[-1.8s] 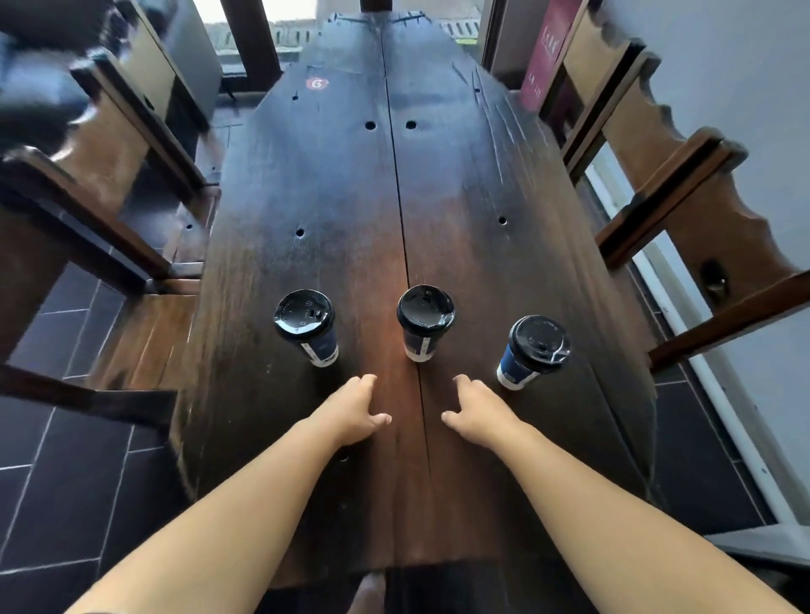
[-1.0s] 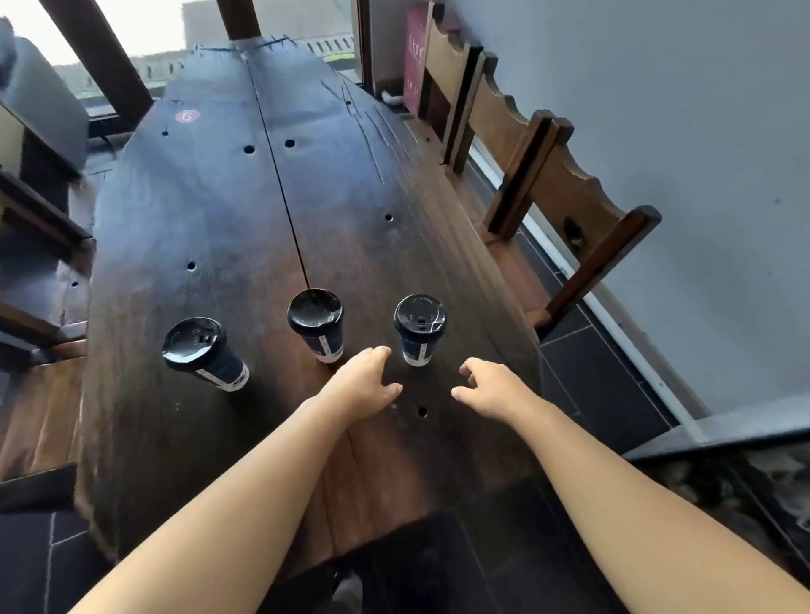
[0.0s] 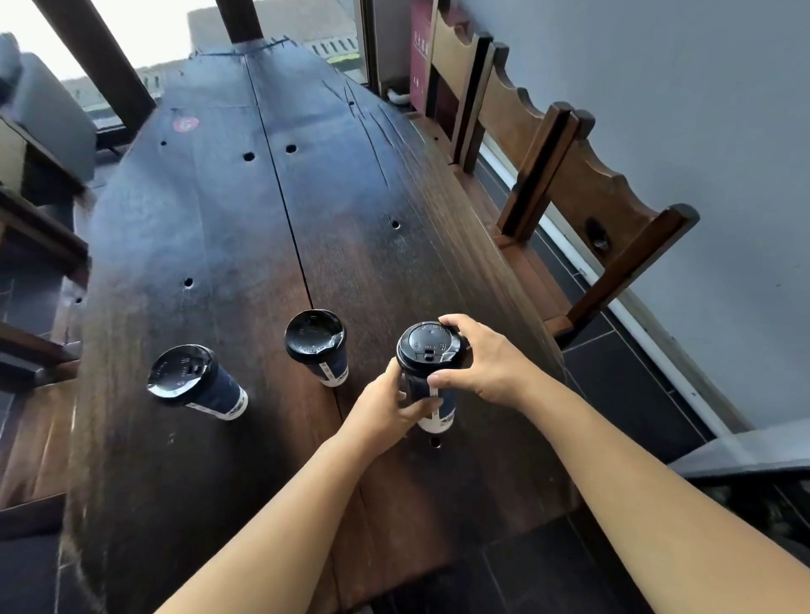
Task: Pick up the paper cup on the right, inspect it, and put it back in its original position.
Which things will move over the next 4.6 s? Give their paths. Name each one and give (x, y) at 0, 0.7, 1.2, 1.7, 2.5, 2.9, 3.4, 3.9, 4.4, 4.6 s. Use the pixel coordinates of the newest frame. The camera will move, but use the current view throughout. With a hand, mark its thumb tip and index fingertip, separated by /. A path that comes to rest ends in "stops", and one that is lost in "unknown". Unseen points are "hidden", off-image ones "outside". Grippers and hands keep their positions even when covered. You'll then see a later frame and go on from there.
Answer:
blue and white paper cup with black lid: (432, 377) (367, 391) outside (249, 604) (351, 421) (368, 422) (361, 432) (363, 441) stops
left hand: (440, 400)/(422, 354) (391, 427)/(350, 320) unknown
right hand: (430, 381)/(437, 319) (303, 279)/(343, 227) unknown

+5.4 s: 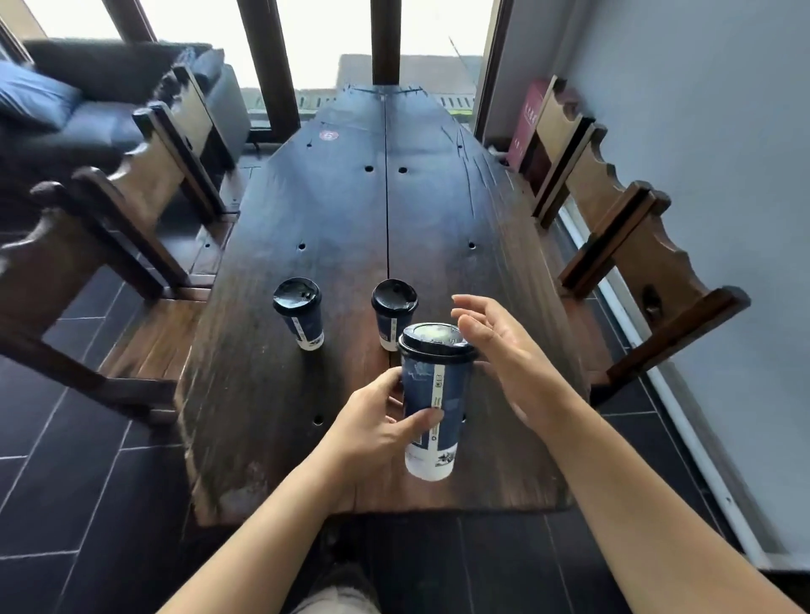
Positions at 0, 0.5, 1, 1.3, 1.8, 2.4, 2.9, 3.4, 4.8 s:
blue and white paper cup with black lid: (434, 401) (477, 414) (489, 411) (489, 407) (486, 418) (486, 402) (480, 422) (505, 413) (483, 429)
left hand: (442, 408)/(430, 377) (482, 400)/(468, 367) (499, 400)/(482, 369) (501, 398)/(483, 363) (462, 403)/(430, 336) (381, 396)/(395, 363) (402, 434)/(419, 384) (432, 471)/(432, 367) (388, 369)/(447, 391)
right hand: (460, 320)/(448, 297) (506, 302)/(488, 272) (522, 303)/(499, 271) (515, 309)/(498, 277) (470, 351)/(469, 293) (556, 421)/(529, 372) (570, 412)/(530, 353) (612, 404)/(574, 350) (588, 439)/(555, 366)

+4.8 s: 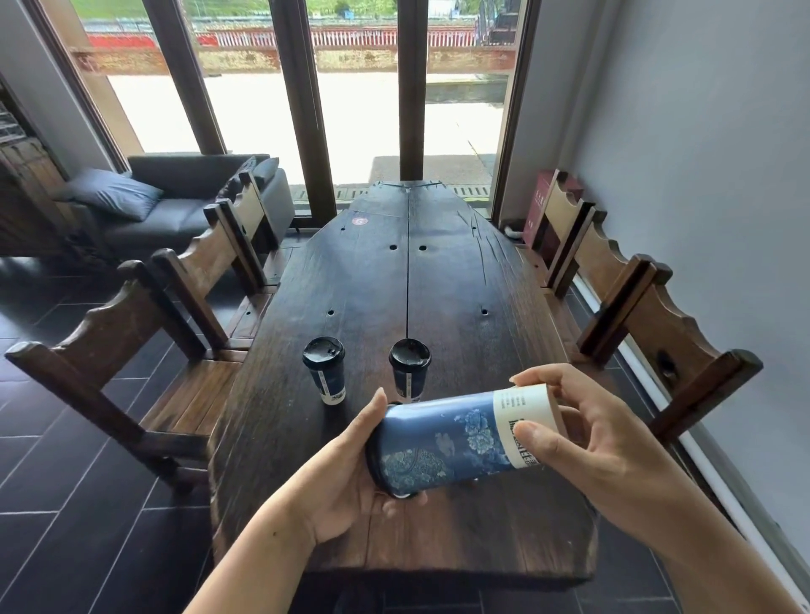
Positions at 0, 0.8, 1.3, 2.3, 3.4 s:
blue and white paper cup with black lid: (461, 439) (477, 420) (483, 432) (491, 424) (494, 371)
left hand: (391, 394)/(439, 418) (419, 440)/(419, 376) (426, 418)/(430, 389) (490, 423)/(480, 393) (489, 390)/(484, 358)
right hand: (528, 433)/(513, 388) (555, 415)/(540, 380) (569, 426)/(538, 386) (496, 457)/(493, 421) (495, 393)/(497, 370)

